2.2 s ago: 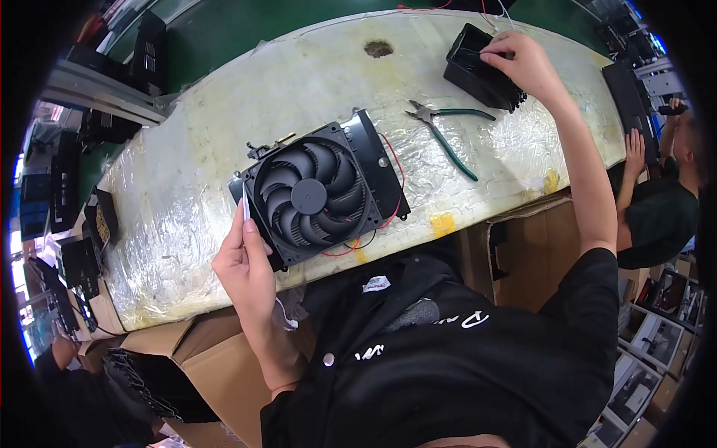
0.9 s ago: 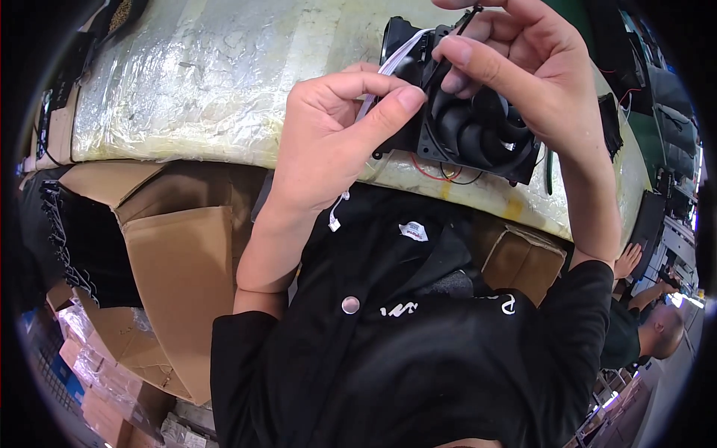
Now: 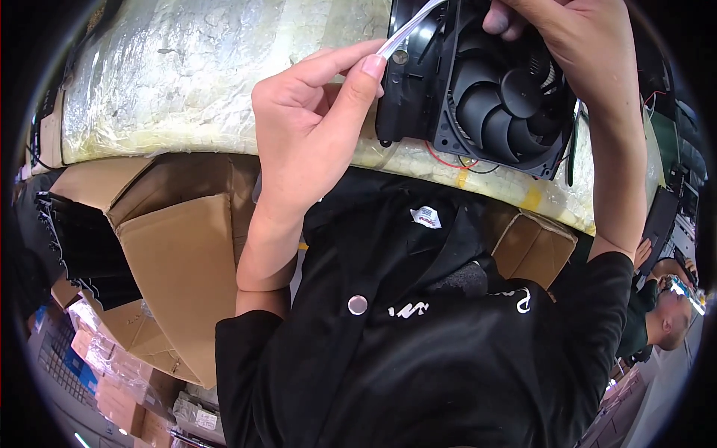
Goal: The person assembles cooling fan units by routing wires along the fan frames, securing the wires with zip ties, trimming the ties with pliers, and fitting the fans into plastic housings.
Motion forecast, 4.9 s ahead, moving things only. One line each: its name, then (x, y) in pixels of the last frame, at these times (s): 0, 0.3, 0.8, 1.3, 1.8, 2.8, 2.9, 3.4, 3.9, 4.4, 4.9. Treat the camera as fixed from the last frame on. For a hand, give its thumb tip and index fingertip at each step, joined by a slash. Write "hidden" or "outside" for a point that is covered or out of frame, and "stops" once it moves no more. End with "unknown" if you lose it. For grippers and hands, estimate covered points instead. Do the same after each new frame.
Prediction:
black zip tie: hidden hidden hidden hidden (420, 65) (420, 55) (420, 55) (418, 54) (424, 72) (431, 94) (439, 106)
left hand: (379, 63)/(382, 44) (380, 68)/(386, 47) (380, 89)/(389, 69) (398, 120)/(393, 97) (391, 77)/(406, 61) (416, 82)/(400, 33) (416, 82)/(401, 33) (419, 80)/(404, 39) (418, 80)/(410, 29) (419, 113)/(426, 89) (416, 112)/(430, 96)
right hand: outside outside (453, 25)/(443, 9) (428, 51)/(437, 59) (436, 55)/(429, 50) (452, 52)/(421, 20) (451, 48)/(422, 19) (445, 43)/(419, 20) (479, 90)/outside (447, 99)/(452, 28) (466, 167)/(467, 111)

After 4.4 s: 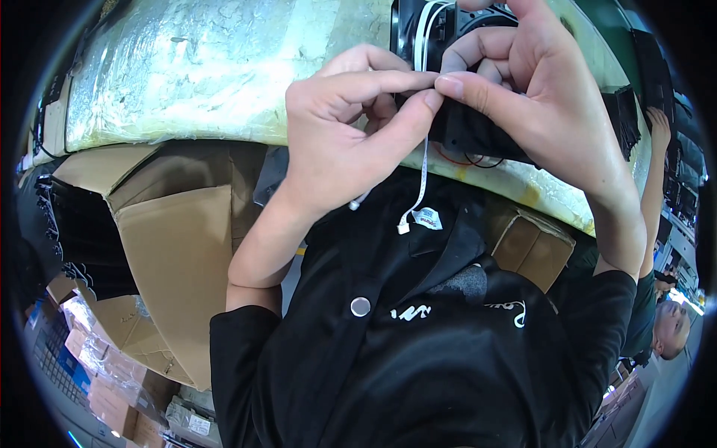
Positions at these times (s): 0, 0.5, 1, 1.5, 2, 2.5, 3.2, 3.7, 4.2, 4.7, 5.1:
black cooling fan unit with heatsink and wires: (470, 118) (470, 118) (470, 118) (470, 118) (470, 118) (470, 118) (470, 118) (470, 118) (470, 118) (470, 118) (513, 80)
green-handled cutting pliers: (593, 218) (593, 218) (593, 218) (593, 218) (593, 218) (590, 153) (522, 125) (494, 106) (613, 142) (570, 130) (570, 130)
black zip tie: (435, 83) (441, 97) (440, 96) (432, 86) (424, 76) (412, 58) (410, 62) (410, 58) hidden hidden hidden
left hand: (422, 102)/(430, 80) (419, 103)/(433, 87) (416, 102)/(439, 85) (396, 97)/(406, 80) (411, 77)/(429, 63) (416, 71)/(412, 60) (414, 71)/(411, 63) (413, 66)/(408, 62) (282, 150)/(273, 149) (310, 144)/(311, 136) (288, 177)/(287, 170)
right hand: (450, 85)/(454, 24) (469, 145)/(469, 95) (402, 192)/(405, 192) (441, 126)/(442, 108) (560, 129)/(588, 114) (566, 147)/(594, 136) (574, 152)/(525, 51) (554, 148)/(510, 68) (595, 157)/(608, 129) (498, 115)/(525, 85) (533, 146)/(574, 68)

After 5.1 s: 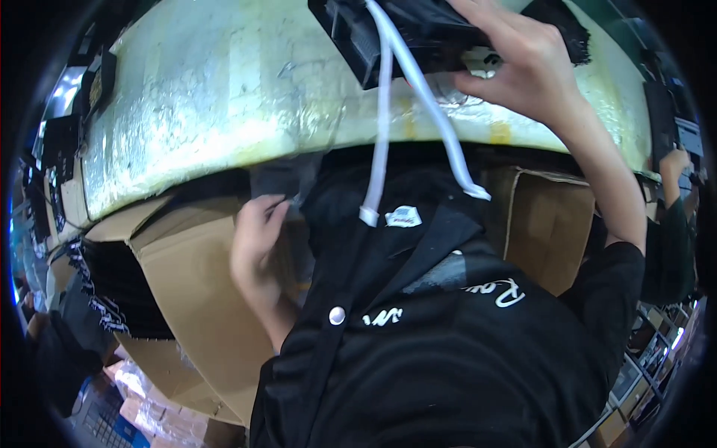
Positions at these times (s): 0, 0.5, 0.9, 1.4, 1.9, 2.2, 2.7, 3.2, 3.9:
black cooling fan unit with heatsink and wires: (414, 34) (517, 32) (497, 14) outside outside outside (485, 0) (502, 13) (562, 72)
left hand: (283, 202)/(282, 198) outside (514, 35)/outside (554, 39)/outside unknown
right hand: (468, 82)/outside (537, 83)/(535, 34) (586, 129)/(559, 86) (488, 84)/(533, 32) (532, 40)/outside (504, 38)/outside (503, 55)/(464, 23) (520, 53)/(499, 37) (606, 127)/(564, 59)

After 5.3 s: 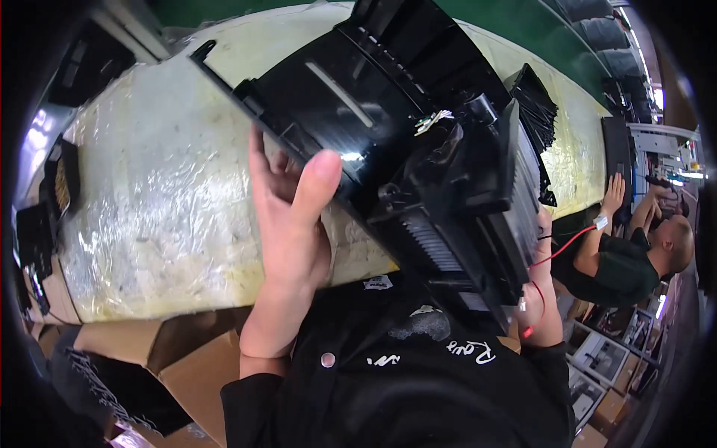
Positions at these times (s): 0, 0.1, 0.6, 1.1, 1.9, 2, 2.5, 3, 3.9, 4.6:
black cooling fan unit with heatsink and wires: (465, 213) (465, 202) (456, 206) (458, 183) (477, 201) (466, 197) (582, 79) outside outside hidden
black cooling fan unit with heatsink and wires: outside outside outside outside outside outside outside outside outside (528, 292)
black plastic housing: (375, 118) (370, 104) (368, 114) (386, 131) (470, 226) (463, 219) (541, 128) outside outside hidden
left hand: (336, 152)/(278, 120) (333, 157)/(278, 114) (325, 178)/(281, 131) (333, 136)/(284, 112) (376, 204)/(363, 156) (383, 205)/(366, 151) (549, 51)/(492, 2) outside outside (442, 264)/(381, 121)
right hand: (540, 205)/(490, 195) (517, 200)/(484, 196) (509, 196)/(480, 198) (495, 187)/(471, 184) (574, 172)/(558, 151) (540, 105)/(515, 92) (608, 53)/(567, 25) outside (551, 26)/(545, 14) (585, 150)/outside

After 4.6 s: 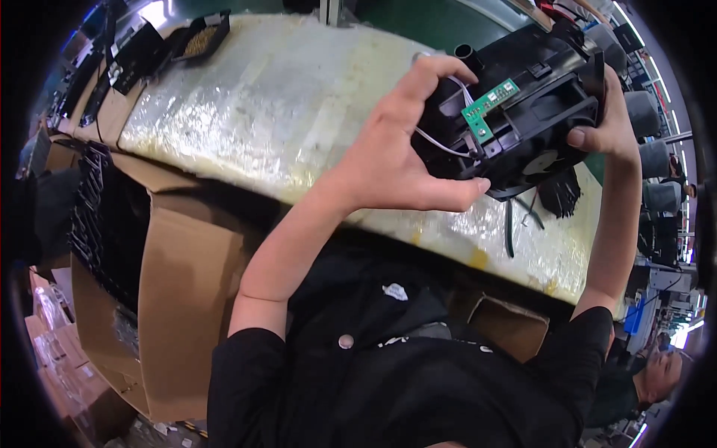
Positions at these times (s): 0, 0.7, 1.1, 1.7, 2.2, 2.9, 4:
black cooling fan unit with heatsink and wires: (515, 112) (524, 195) (448, 170) (438, 171) stops
black zip tie: hidden hidden hidden hidden (563, 174) (424, 113) hidden
left hand: (472, 181)/(467, 68) (462, 193)/(408, 194) (395, 151)/(396, 131) (379, 138)/(377, 123) (391, 142)/(391, 126) (387, 148)/(392, 140) (393, 136)/(406, 145)
right hand: (567, 137)/(549, 47) (549, 188)/(562, 139) (475, 163)/(469, 165) (555, 175)/(558, 172) (561, 172)/(564, 173) (434, 100)/(431, 97) (405, 162)/(398, 141)

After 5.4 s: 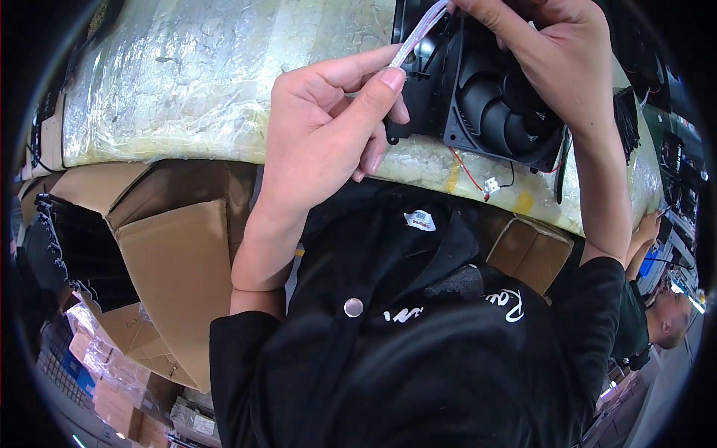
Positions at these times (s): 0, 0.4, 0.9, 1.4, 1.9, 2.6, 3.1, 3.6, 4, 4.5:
black zip tie: (450, 9) (433, 37) (413, 69) (432, 55) (438, 51) (436, 53) (432, 53) (442, 62) (447, 100) (435, 90)
left hand: (394, 73)/(407, 51) (404, 93)/(425, 79) (397, 94)/(394, 74) (428, 70)/(433, 62) (433, 70)/(424, 55) (429, 71)/(425, 55) (429, 74)/(425, 59) (430, 67)/(426, 45) (434, 111)/(443, 96) (413, 98)/(425, 84)
right hand: outside (493, 53)/(479, 27) (446, 33)/(450, 37) (466, 54)/(439, 24) (463, 53)/(436, 18) (461, 42)/(434, 10) (453, 42)/(429, 16) (462, 55)/(449, 2) (461, 105)/(471, 35) (456, 153)/(458, 98)

